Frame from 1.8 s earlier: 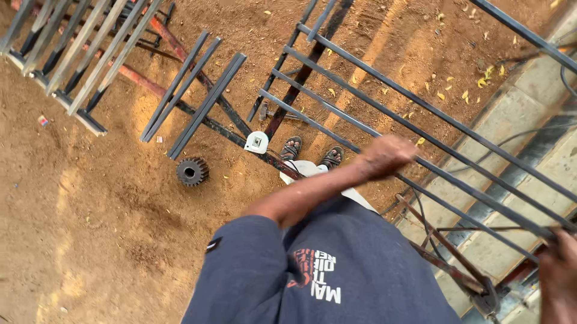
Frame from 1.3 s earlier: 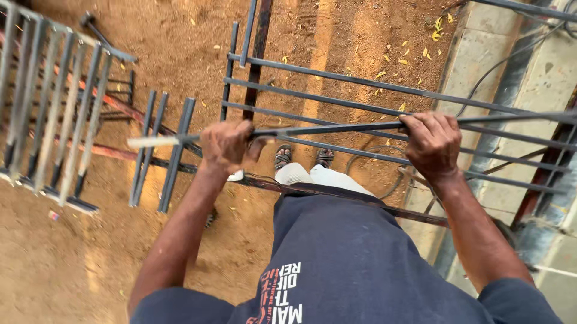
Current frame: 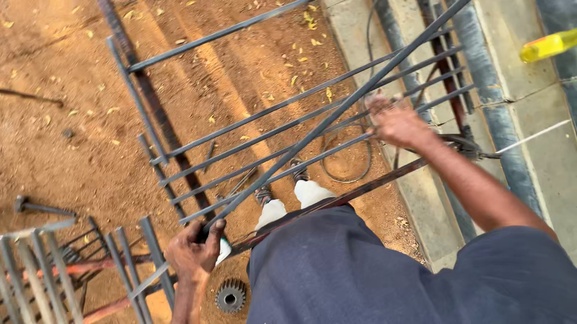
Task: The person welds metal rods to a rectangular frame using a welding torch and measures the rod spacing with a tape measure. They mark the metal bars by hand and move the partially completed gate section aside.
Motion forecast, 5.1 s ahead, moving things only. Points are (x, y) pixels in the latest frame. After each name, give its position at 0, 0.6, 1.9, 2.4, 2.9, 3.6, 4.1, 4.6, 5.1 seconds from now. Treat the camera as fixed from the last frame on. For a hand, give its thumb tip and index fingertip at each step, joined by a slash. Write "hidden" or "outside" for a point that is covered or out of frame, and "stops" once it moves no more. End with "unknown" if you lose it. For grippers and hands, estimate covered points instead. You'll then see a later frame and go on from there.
long grey steel bar with bent ends: (323, 126) (345, 128) (279, 180) (268, 184) (260, 186) (298, 164) (334, 142) (345, 123) (316, 132)
left hand: (224, 221)/(210, 231) (247, 217)/(233, 229) unknown
right hand: (375, 127)/(377, 99) (291, 172)/(288, 142) (298, 162)/(297, 167) (286, 172)/(278, 172) (287, 170)/(285, 171) (340, 153)/(326, 138) (388, 101)/(384, 106) (388, 108)/(385, 98) (374, 109)/(372, 108)

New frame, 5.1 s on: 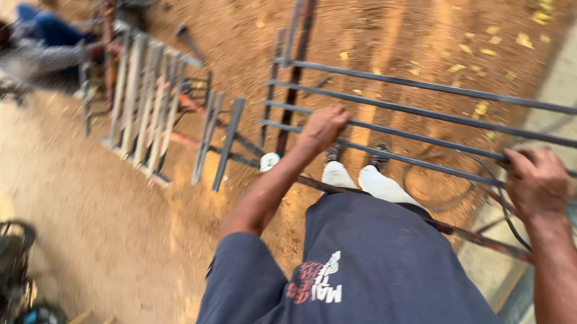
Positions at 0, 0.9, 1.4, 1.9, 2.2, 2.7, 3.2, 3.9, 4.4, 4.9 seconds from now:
long grey steel bar with bent ends: (424, 140) (423, 135) (418, 138) (421, 134) (423, 135) (435, 145) (434, 147) (428, 147) (434, 148) (440, 150)
left hand: (341, 117)/(346, 115) (383, 125)/(387, 126) (322, 117)/(327, 116) (341, 113)/(343, 115) (345, 114)/(349, 115) (338, 122)/(342, 122) (296, 108)/(289, 100) (259, 105)/(253, 103) (258, 106)/(254, 102) (265, 101)/(255, 100)
right hand: (511, 165)/(510, 163) (546, 161)/(542, 154) (484, 162)/(481, 151) (507, 157)/(507, 157) (515, 158)/(516, 156) (502, 166)/(502, 157) outside outside outside outside

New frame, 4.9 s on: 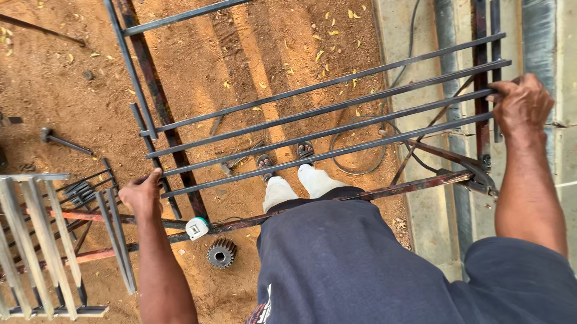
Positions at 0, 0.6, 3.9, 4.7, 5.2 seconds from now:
long grey steel bar: (326, 109) (326, 109) (311, 111) (323, 113) (323, 117)
left hand: (158, 172)/(148, 176) (159, 180)/(152, 178) (149, 151)/(138, 146) (148, 149)/(138, 144) (147, 159)/(138, 153)
right hand: (495, 90)/(491, 86) (500, 91)/(503, 85) unknown

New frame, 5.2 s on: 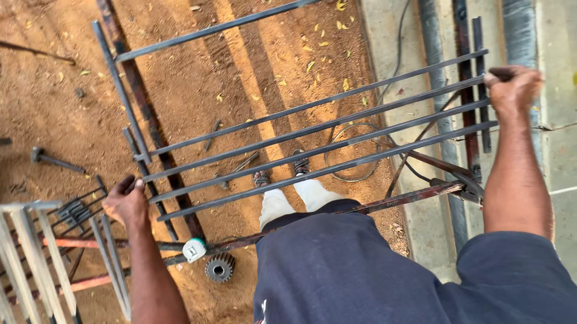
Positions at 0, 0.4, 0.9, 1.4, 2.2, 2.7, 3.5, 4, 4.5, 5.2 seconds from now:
long grey steel bar: (316, 129) (309, 130) (311, 129) (314, 128) (319, 124) (296, 128) (306, 123) stops
long grey steel bar: (329, 170) (329, 170) (329, 170) (329, 170) (329, 170) (329, 170) (320, 172) (328, 172) (335, 171) (298, 170)
left hand: (140, 179)/(130, 173) (146, 175)/(143, 171) (140, 173)/(146, 170) (149, 177)/(148, 172) (151, 171)/(151, 166) (143, 179)/(141, 162) (178, 212)/(181, 209) (174, 218)/(176, 209) (194, 214)/(191, 206) (197, 187)/(188, 185)
right hand: (485, 77)/(491, 65) (480, 80)/(480, 70) stops

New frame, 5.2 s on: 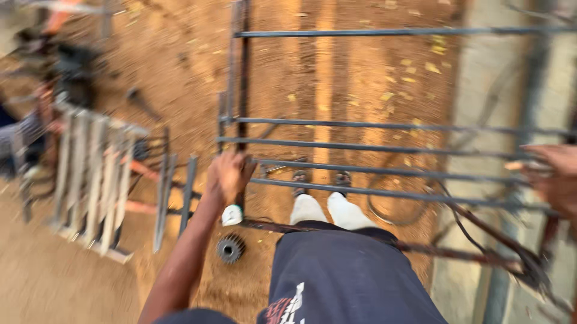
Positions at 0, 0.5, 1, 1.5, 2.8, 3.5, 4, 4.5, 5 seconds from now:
welded steel frame of long bar and end crosspieces: (406, 32) (371, 30) (359, 52) (355, 120) (365, 118) (358, 117) (377, 127) stops
left hand: (253, 165)/(247, 161) (242, 64)/(236, 63) (225, 76)/(223, 84) (220, 162)/(217, 159) (225, 152)/(222, 148) (224, 130)/(220, 120) (231, 123)/(238, 114) (223, 123)/(232, 119) (223, 122)/(230, 119)
right hand: (500, 175)/(506, 154) (441, 38)/(442, 22) (434, 72)/(429, 68) (434, 122)/(430, 121) (422, 116)/(422, 116) (380, 120)/(379, 112) (430, 126)/(426, 118) (548, 130)/(542, 127) (546, 129)/(538, 127)

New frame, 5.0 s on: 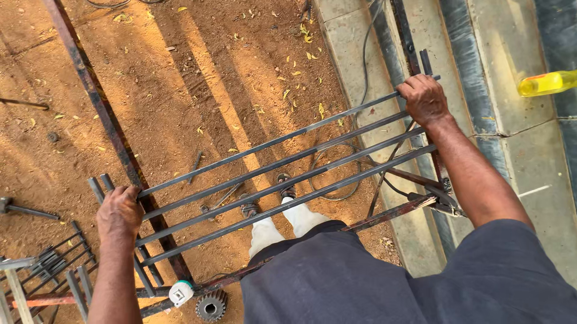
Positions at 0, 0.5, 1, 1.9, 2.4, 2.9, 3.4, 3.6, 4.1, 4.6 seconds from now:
welded steel frame of long bar and end crosspieces: (288, 137) (302, 130) (258, 144) (201, 169) (194, 172) (190, 174) (180, 181) (174, 181) stops
left hand: (130, 199)/(137, 191) (151, 189)/(155, 177) (140, 214)/(123, 202) (150, 285)/(149, 274) (152, 284)/(152, 273) (151, 285)/(150, 271) (147, 289)/(144, 275) (144, 290)/(143, 275) (146, 287)/(146, 274) (149, 285)/(151, 272)
right hand: (406, 87)/(400, 87) (380, 95)/(375, 92) (299, 125)/(297, 119) (212, 153)/(215, 150) (217, 153)/(217, 151) (215, 156)/(217, 151) (195, 162)/(200, 158) (195, 163)/(197, 158) (193, 162)/(195, 157) (192, 164)/(192, 158)

